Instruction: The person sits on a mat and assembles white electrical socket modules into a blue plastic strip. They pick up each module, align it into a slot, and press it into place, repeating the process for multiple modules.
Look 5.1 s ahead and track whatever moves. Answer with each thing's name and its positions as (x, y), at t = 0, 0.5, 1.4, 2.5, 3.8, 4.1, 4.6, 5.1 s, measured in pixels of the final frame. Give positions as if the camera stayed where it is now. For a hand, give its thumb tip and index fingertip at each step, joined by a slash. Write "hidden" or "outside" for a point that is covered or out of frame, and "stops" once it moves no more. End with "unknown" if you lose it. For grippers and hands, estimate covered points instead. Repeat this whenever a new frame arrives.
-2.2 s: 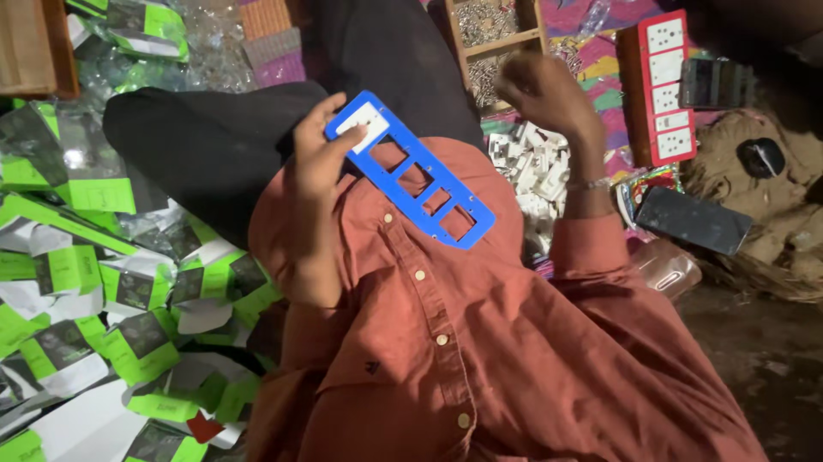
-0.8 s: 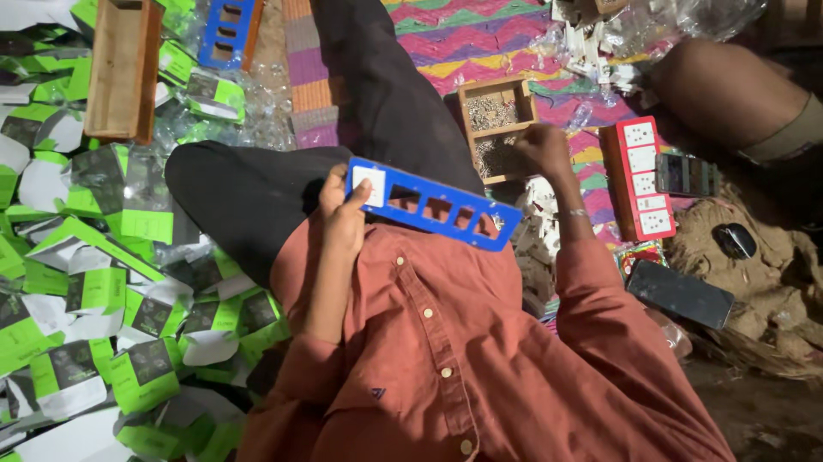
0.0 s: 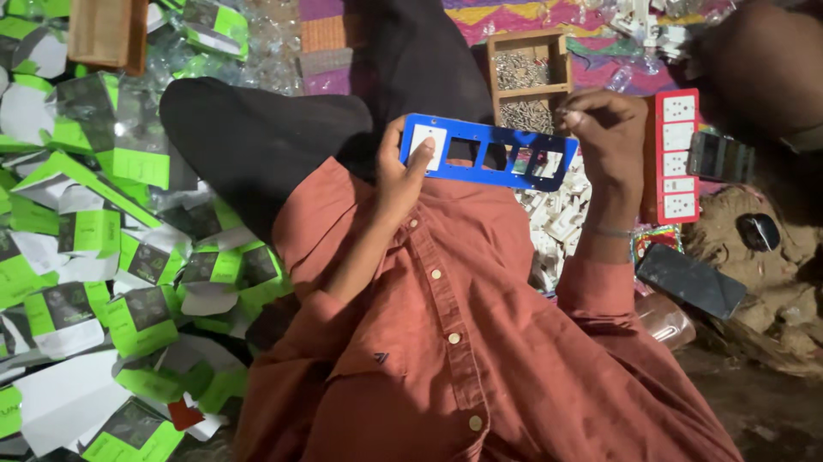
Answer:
blue plastic faceplate with a white socket: (487, 153) (483, 165) (460, 148) (491, 124) (480, 121) (480, 116) (420, 134) (387, 197)
left hand: (430, 140)/(421, 122) (419, 161)/(410, 149) (397, 155)/(384, 141) (437, 130)/(425, 115) (423, 126)/(409, 107) (422, 122)/(409, 105) (365, 111)/(362, 93) (364, 121)/(371, 97)
right hand: (571, 117)/(572, 112) (572, 128)/(573, 120) (563, 128)/(556, 128) (447, 131)/(449, 123) (432, 123)/(430, 107) (435, 119)/(429, 99) (535, 52)/(522, 23) (499, 63)/(526, 37)

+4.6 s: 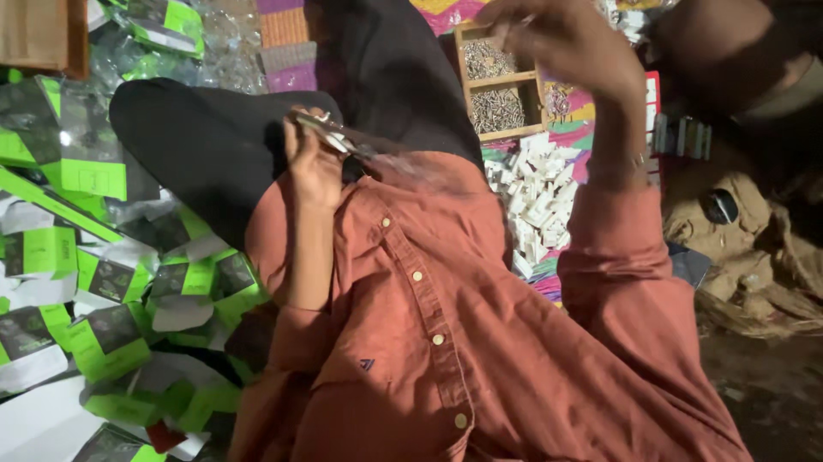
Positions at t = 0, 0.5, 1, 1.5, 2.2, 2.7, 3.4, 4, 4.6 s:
blue plastic faceplate with a white socket: (379, 154) (345, 233) (372, 214) (377, 207) (371, 204) (370, 202) (363, 210) (363, 203) (372, 196)
left hand: (311, 131)/(307, 110) (309, 145)/(317, 115) (344, 151)/(347, 120) (355, 143)/(353, 111) (351, 128)/(350, 106) (344, 131)/(349, 101) (341, 130)/(346, 104) (336, 124)/(341, 99) (346, 117)/(349, 89)
right hand: (510, 56)/(492, 22) (463, 69)/(491, 41) (409, 130)/(406, 124) (366, 143)/(362, 136) (354, 121)/(358, 135) (354, 118)/(362, 136) (346, 125)/(352, 130) (349, 121)/(351, 125) (355, 111)/(356, 116)

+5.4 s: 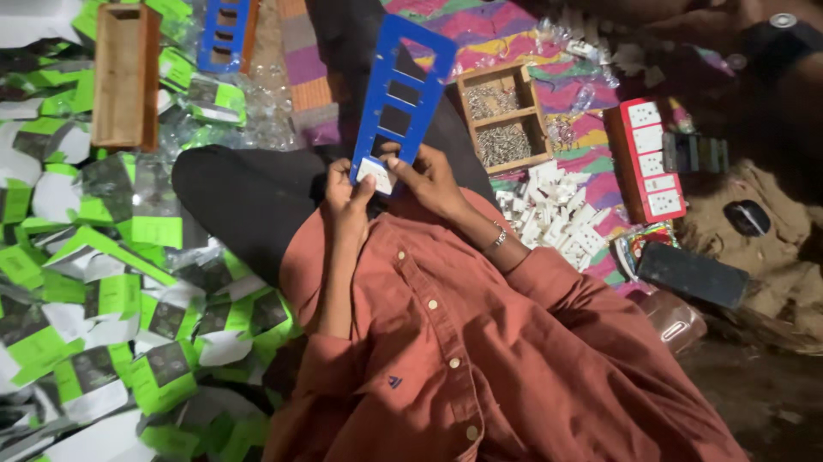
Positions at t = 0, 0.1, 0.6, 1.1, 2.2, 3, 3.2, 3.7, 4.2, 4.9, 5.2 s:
blue plastic faceplate with a white socket: (399, 104) (384, 112) (376, 120) (374, 117) (377, 115) (377, 122) (378, 124) (389, 120) (304, 128) (295, 116) (339, 116)
left hand: (371, 173)/(357, 156) (382, 186)/(360, 159) (385, 175)/(381, 168) (384, 175)/(376, 161) (386, 177)/(377, 160) (387, 181)/(379, 166) (384, 184)/(377, 168) (386, 190)/(365, 161) (343, 211)/(337, 150) (321, 202)/(335, 144) (338, 196)/(354, 147)
right hand: (387, 163)/(381, 151) (390, 170)/(382, 159) (475, 141)/(477, 132) (492, 128)/(493, 118) (482, 119)/(481, 116) (400, 199)/(399, 187) (397, 203)/(405, 159) (394, 188)/(407, 131) (373, 213)/(359, 162) (456, 97)/(453, 90) (454, 86)/(465, 90)

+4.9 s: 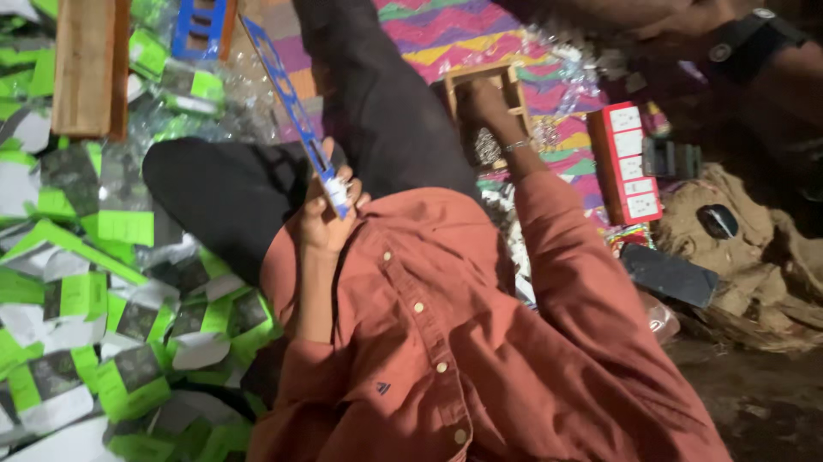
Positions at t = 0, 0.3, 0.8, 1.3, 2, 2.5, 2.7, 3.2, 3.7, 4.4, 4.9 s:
blue plastic faceplate with a white socket: (293, 113) (339, 114) (333, 111) (365, 124) (367, 128) (362, 131) (359, 129) (352, 126) (338, 126) (336, 126) (323, 137)
left hand: (321, 206)/(333, 144) (337, 198)/(353, 147) (332, 191)/(348, 142) (371, 199)/(360, 147) (383, 202)/(356, 148) (380, 203)/(350, 150) (382, 203)/(344, 149) (383, 194)/(333, 148) (374, 192)/(321, 151) (370, 192)/(320, 151) (334, 196)/(333, 147)
right hand: (456, 97)/(452, 90) (454, 86)/(465, 91) (459, 80)/(461, 78) (402, 174)/(403, 173) (398, 183)/(399, 184) (398, 191)/(392, 187) (395, 188)/(388, 182) (390, 183)/(380, 179) stops

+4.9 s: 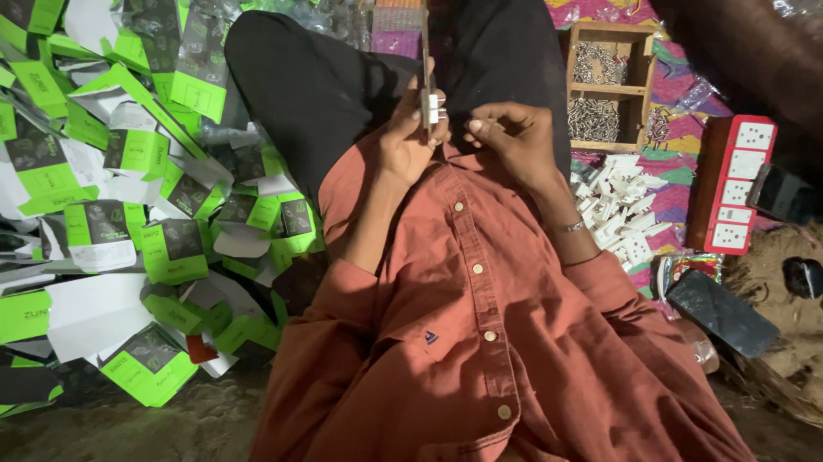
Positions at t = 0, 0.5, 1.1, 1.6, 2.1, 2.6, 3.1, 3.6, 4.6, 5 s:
blue plastic faceplate with a white socket: (426, 45) (439, 42) (436, 25) (434, 22) (447, 33) (454, 43) (457, 45) (464, 59) (460, 61) (449, 49)
left hand: (417, 117)/(429, 62) (428, 122)/(435, 68) (430, 122)/(425, 70) (442, 123)/(421, 60) (442, 127)/(437, 70) (444, 134)/(442, 75) (447, 137)/(445, 84) (453, 142)/(452, 80) (446, 144)/(448, 83) (444, 139)/(443, 87)
right hand: (475, 122)/(472, 117) (452, 116)/(450, 110) (453, 113)/(448, 112) (456, 117)/(450, 111) (459, 124)/(453, 119) (458, 134)/(458, 130) (464, 133)/(462, 130) (474, 120)/(468, 124) (466, 128)/(458, 126) (462, 124)/(459, 120)

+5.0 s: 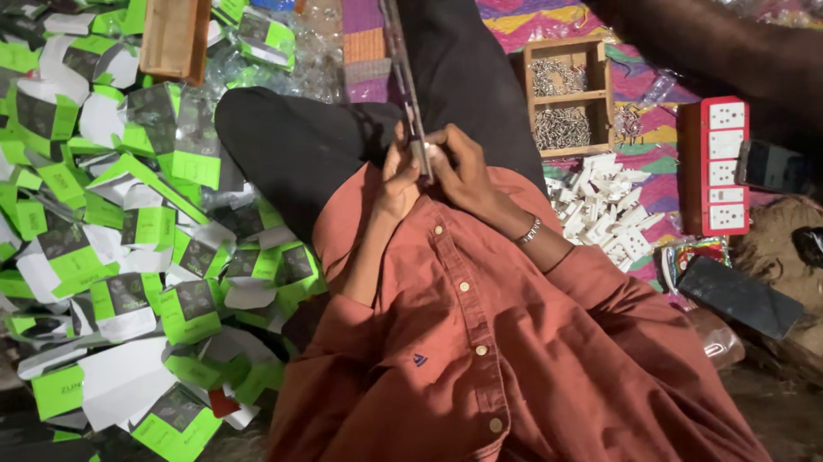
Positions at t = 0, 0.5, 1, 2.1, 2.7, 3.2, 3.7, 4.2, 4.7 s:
blue plastic faceplate with a white socket: (406, 80) (402, 77) (403, 89) (498, 138) (490, 138) (485, 140) (477, 144) (478, 140) (479, 134)
left hand: (417, 164)/(410, 115) (419, 155)/(407, 115) (412, 164)/(408, 120) (449, 198)/(448, 130) (435, 190)/(433, 129) (427, 193)/(424, 134) (424, 197)/(417, 135) (424, 195)/(417, 134) (432, 188)/(412, 124)
right hand: (431, 147)/(429, 143) (435, 148)/(427, 142) (429, 145)/(425, 141) (575, 199)/(582, 184) (577, 203)/(588, 176) (574, 233)/(574, 203) (561, 226)/(566, 198) (552, 227)/(559, 202) (512, 208)/(522, 144)

